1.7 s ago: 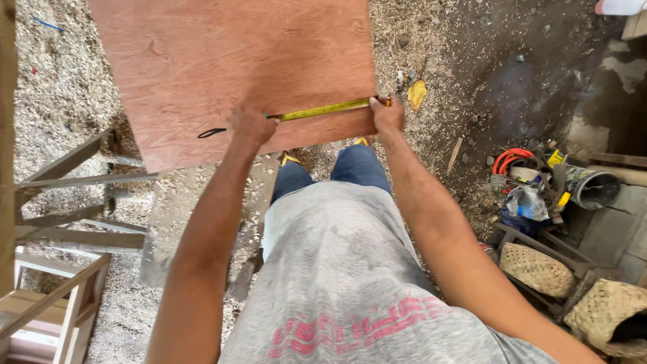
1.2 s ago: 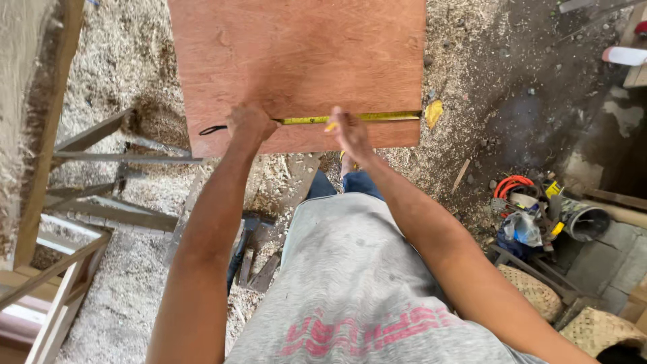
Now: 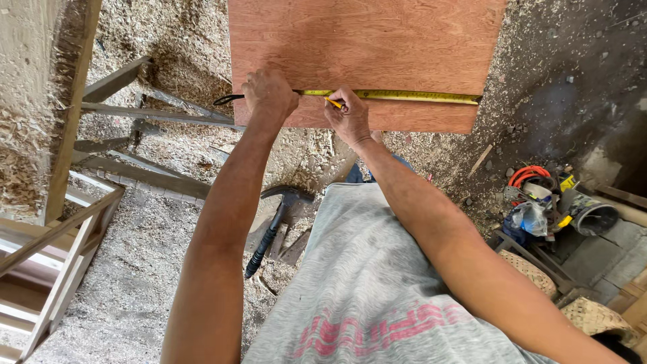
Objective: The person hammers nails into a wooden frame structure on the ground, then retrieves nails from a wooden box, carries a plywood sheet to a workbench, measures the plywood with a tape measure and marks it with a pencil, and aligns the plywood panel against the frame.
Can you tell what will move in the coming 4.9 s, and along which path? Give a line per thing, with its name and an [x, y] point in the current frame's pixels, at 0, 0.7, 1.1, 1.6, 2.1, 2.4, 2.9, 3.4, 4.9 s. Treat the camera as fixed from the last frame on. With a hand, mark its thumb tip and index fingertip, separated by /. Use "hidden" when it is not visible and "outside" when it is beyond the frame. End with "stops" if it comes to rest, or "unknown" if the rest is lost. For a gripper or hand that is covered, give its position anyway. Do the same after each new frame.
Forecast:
tape measure with yellow blade: [297, 92] [297, 92] [297, 91] [296, 91] [295, 90] [295, 90] [317, 94] [330, 103] outside
left hand: [297, 96]/[271, 86] [293, 95]/[272, 83] [289, 93]/[272, 81] [291, 94]/[271, 84] [286, 91]/[272, 84] [286, 92]/[269, 83] [317, 95]/[292, 96] [336, 105]/[310, 104] outside
right hand: [325, 102]/[333, 100] [324, 102]/[332, 100] [326, 101]/[331, 101] [324, 99]/[332, 100] [325, 101]/[332, 100] [335, 109]/[340, 107] [447, 71]/[446, 74] [509, 55]/[510, 58] outside

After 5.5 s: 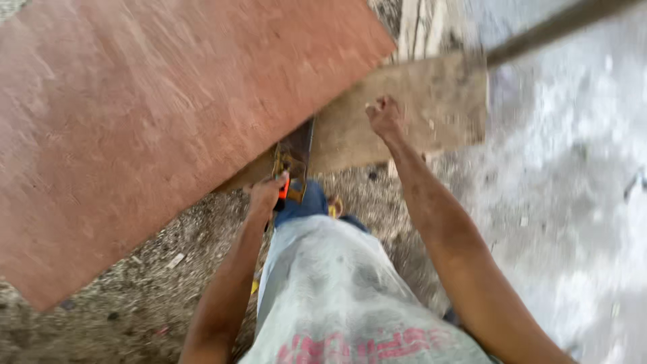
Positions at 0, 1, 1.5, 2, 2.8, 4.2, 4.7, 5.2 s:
tape measure with yellow blade: [282, 190] [378, 153] [325, 122] [295, 175] [344, 188] [363, 179] [340, 123] [324, 81]
hand saw with wooden handle: [296, 150] [296, 150] [406, 112] [429, 82] [434, 80] stops
left hand: [286, 172]/[280, 175] [384, 139]/[377, 149] [308, 111]/[313, 112] [282, 157]/[282, 159] [336, 175]/[339, 184] [349, 188]/[349, 183] [341, 213]/[350, 214] [345, 205]/[345, 215]
right hand: [367, 105]/[378, 99] [384, 130]/[388, 122] [426, 115]/[425, 116] [460, 102]/[461, 104] [374, 133]/[383, 133] [384, 189]/[357, 178] [356, 128]/[336, 131] [316, 78]/[311, 76]

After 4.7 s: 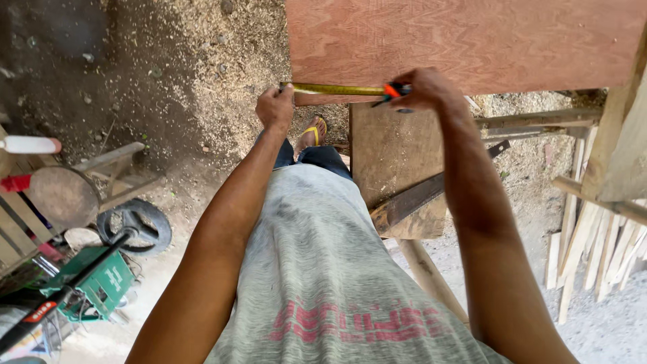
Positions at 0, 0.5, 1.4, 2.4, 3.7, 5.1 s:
tape measure with yellow blade: [398, 93] [447, 80] [507, 76] [542, 77] [537, 78] [516, 83]
yellow pencil: hidden hidden [479, 74] [505, 84] [487, 97] [476, 79]
left hand: [290, 86]/[286, 99] [299, 92]/[286, 91] [290, 96]/[280, 92] [286, 102]/[278, 99] stops
right hand: [393, 109]/[390, 88] [451, 72]/[452, 67] [473, 60]/[459, 69] [495, 73]/[498, 69] [481, 84]/[484, 80] [464, 75]/[468, 75]

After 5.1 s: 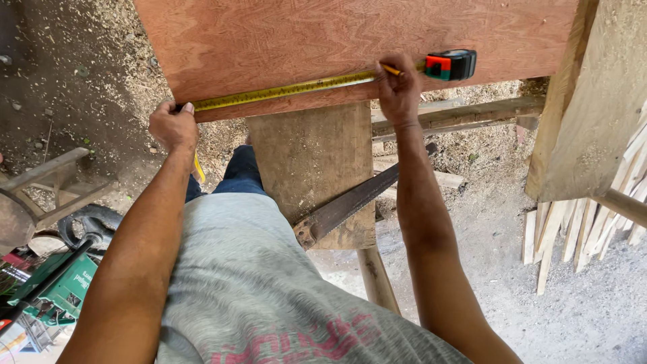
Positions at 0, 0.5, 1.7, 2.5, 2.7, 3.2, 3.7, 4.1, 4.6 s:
yellow pencil: [391, 70] [386, 63] [386, 58] [381, 62] [379, 62] [377, 61] stops
left hand: [189, 105]/[183, 103] [187, 106]/[177, 102] [315, 88]/[291, 81] [331, 84]/[291, 79] stops
right hand: [377, 65]/[381, 65] [374, 69]/[377, 68] [373, 65]/[376, 64] [369, 69]/[371, 66] [368, 70]/[371, 67] [366, 70]/[368, 67] [367, 67]/[369, 64] [365, 69]/[367, 67] [369, 67]/[366, 65]

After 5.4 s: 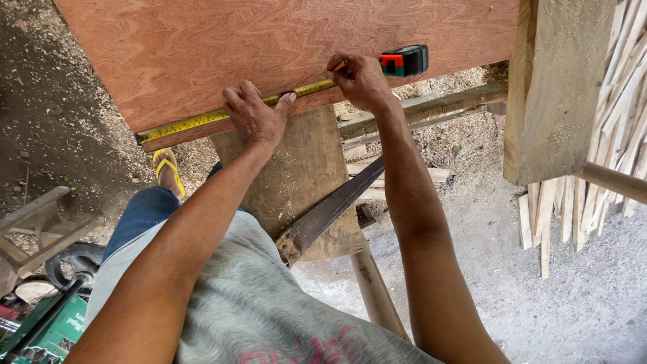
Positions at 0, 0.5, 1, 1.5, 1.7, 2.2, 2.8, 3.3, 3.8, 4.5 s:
tape measure with yellow blade: [405, 62] [411, 61] [399, 62] [256, 122] [216, 117] [40, 26] outside hidden hidden hidden
yellow pencil: [339, 67] [369, 51] hidden hidden hidden hidden hidden hidden hidden hidden
left hand: [293, 97]/[256, 92] [289, 97]/[255, 91] [266, 97]/[253, 84] [244, 127]/[245, 113] [222, 119]/[219, 106] [72, 12]/[93, 22] outside outside unknown
right hand: [330, 73]/[330, 73] [354, 47]/[350, 47] [378, 62]/[410, 51] [251, 118]/[286, 106] [216, 111]/[255, 99] [75, 34]/[119, 22] outside outside unknown

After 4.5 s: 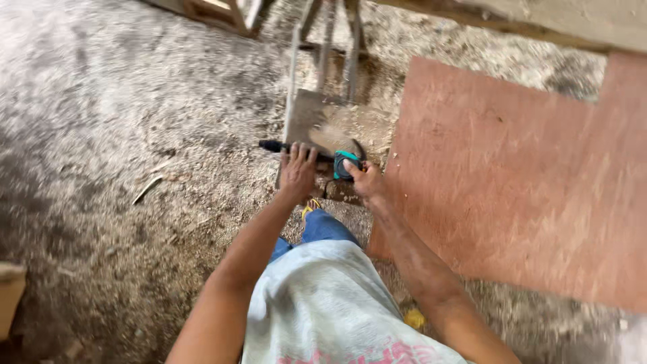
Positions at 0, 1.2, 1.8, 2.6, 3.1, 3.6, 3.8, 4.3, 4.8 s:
tape measure with yellow blade: [346, 165] [319, 36] outside outside hidden hidden hidden hidden hidden
black claw hammer: [315, 156] outside outside outside hidden hidden hidden hidden hidden
left hand: [320, 181]/[314, 147] [280, 28]/[273, 17] [319, 2]/outside [235, 130]/[250, 133] [31, 226]/[42, 236] outside outside outside outside
right hand: [346, 161]/[348, 164] [338, 62]/[339, 73] outside/[408, 9] [242, 163]/[246, 163] outside outside outside outside unknown

